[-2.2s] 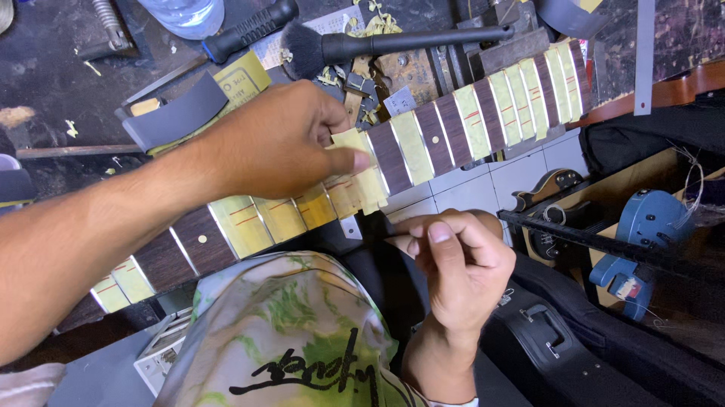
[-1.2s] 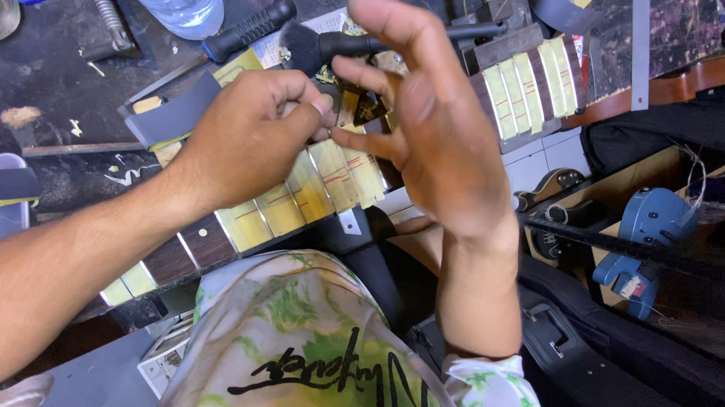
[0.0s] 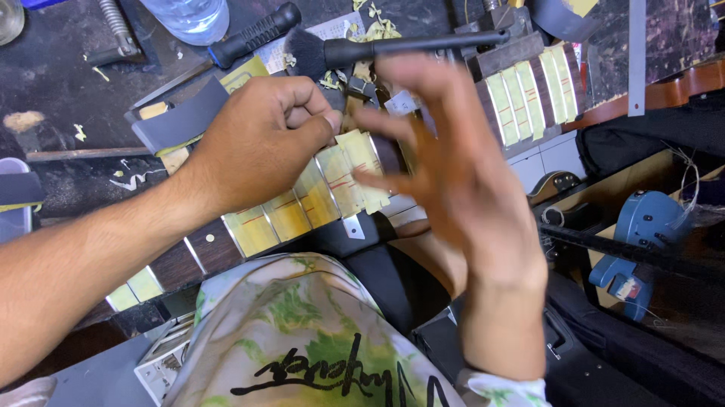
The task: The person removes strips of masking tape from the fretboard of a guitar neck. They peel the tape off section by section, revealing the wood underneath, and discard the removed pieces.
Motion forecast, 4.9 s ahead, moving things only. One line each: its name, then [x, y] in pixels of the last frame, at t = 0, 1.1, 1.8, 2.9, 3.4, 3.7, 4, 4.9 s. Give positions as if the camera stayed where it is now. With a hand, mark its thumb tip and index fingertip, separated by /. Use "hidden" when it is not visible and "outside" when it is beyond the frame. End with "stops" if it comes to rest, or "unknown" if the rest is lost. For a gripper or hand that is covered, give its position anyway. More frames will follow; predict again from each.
flat metal file: hidden hidden [358, 234] [367, 173] [357, 167] [375, 205] [370, 243] [408, 265]
left hand: [331, 119]/[327, 145] [320, 124]/[327, 142] [351, 220]/[346, 204] [329, 216]/[322, 193] [328, 216]/[321, 194] [330, 215]/[321, 195] [327, 216]/[320, 199] [357, 211]/[353, 219]
right hand: [457, 165]/[394, 69] [434, 151]/[388, 67] [355, 248]/[367, 224] [384, 197]/[385, 170] [380, 199]/[365, 176] [403, 242]/[383, 219] [402, 289]/[379, 256] [436, 286]/[420, 269]

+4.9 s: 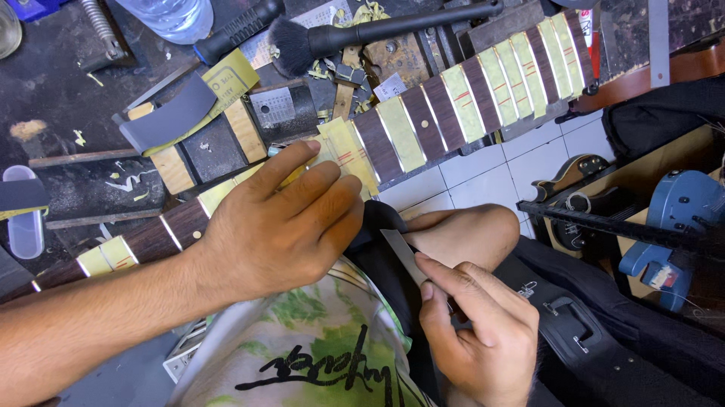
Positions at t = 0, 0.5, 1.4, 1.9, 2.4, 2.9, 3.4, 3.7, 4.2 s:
flat metal file: [406, 257] [407, 257] [394, 225] [390, 226] [393, 227] [397, 243] [354, 235] [358, 235] [356, 240]
strip of yellow masking tape: [353, 156] [353, 156] [353, 156] [353, 156] [353, 156] [296, 82] [376, 146] [369, 186] [393, 184]
left hand: [345, 202]/[345, 210] [334, 198]/[342, 200] [338, 201]/[345, 205] [344, 195]/[350, 201] [336, 177]/[335, 175] [258, 47]/[261, 46] [362, 151]/[348, 126] [369, 175]/[353, 118] [375, 199]/[355, 117]
right hand: [436, 278]/[418, 260] [436, 279]/[419, 263] [419, 241]/[408, 224] [419, 243]/[400, 227] [423, 246]/[405, 229] [419, 261]/[408, 242] [375, 251]/[368, 234] [379, 252]/[373, 234] [373, 254]/[365, 234]

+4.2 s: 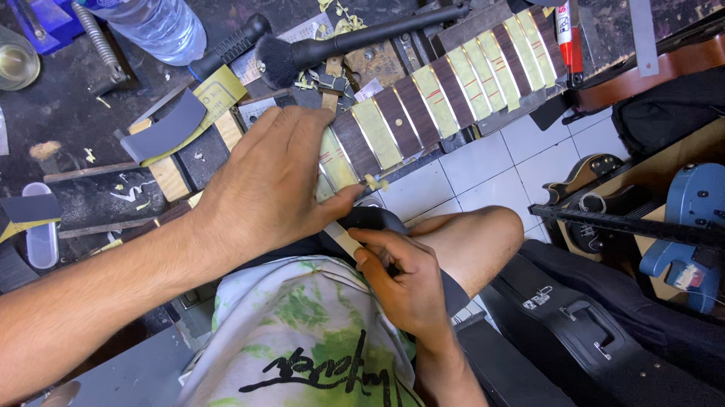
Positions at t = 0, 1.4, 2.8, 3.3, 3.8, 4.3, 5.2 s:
flat metal file: [343, 239] [321, 211] hidden hidden hidden hidden hidden
left hand: [356, 195]/[329, 118] [230, 234]/[240, 234] [334, 212]/[300, 166] [289, 192]/[300, 197] [301, 205]/[307, 207] [300, 220]/[301, 197] outside
right hand: [360, 251]/[352, 232] [330, 218]/[333, 207] [368, 264]/[366, 275] [409, 257]/[424, 245] [511, 285]/[544, 273] [349, 163]/[346, 140] [120, 281]/[132, 266]

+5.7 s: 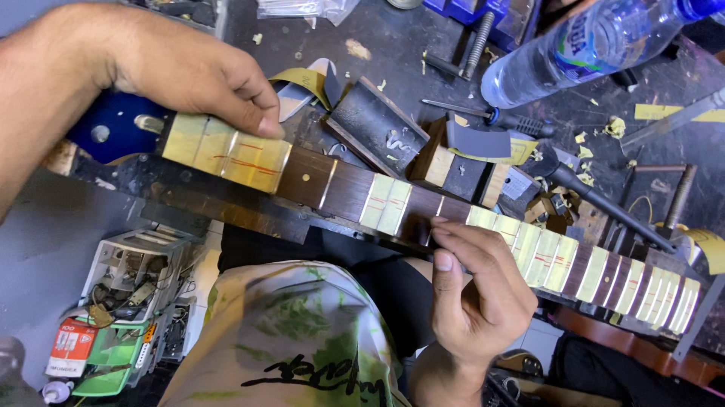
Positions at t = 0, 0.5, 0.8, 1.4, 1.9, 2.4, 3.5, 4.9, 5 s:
flat metal file: [433, 235] [429, 233] [426, 231] [433, 226] [433, 222] [434, 222] [433, 220] stops
left hand: [275, 132]/[257, 156] [295, 149]/[257, 161] [297, 146]/[253, 154] [284, 150]/[234, 146] [280, 156]/[228, 137] [278, 152]/[234, 143] [257, 133]/[231, 134] [276, 131]/[234, 126] [272, 133]/[232, 129]
right hand: [444, 249]/[436, 237] [445, 242]/[437, 236] [443, 235]/[435, 227] [441, 234]/[430, 226] [440, 230]/[429, 223] stops

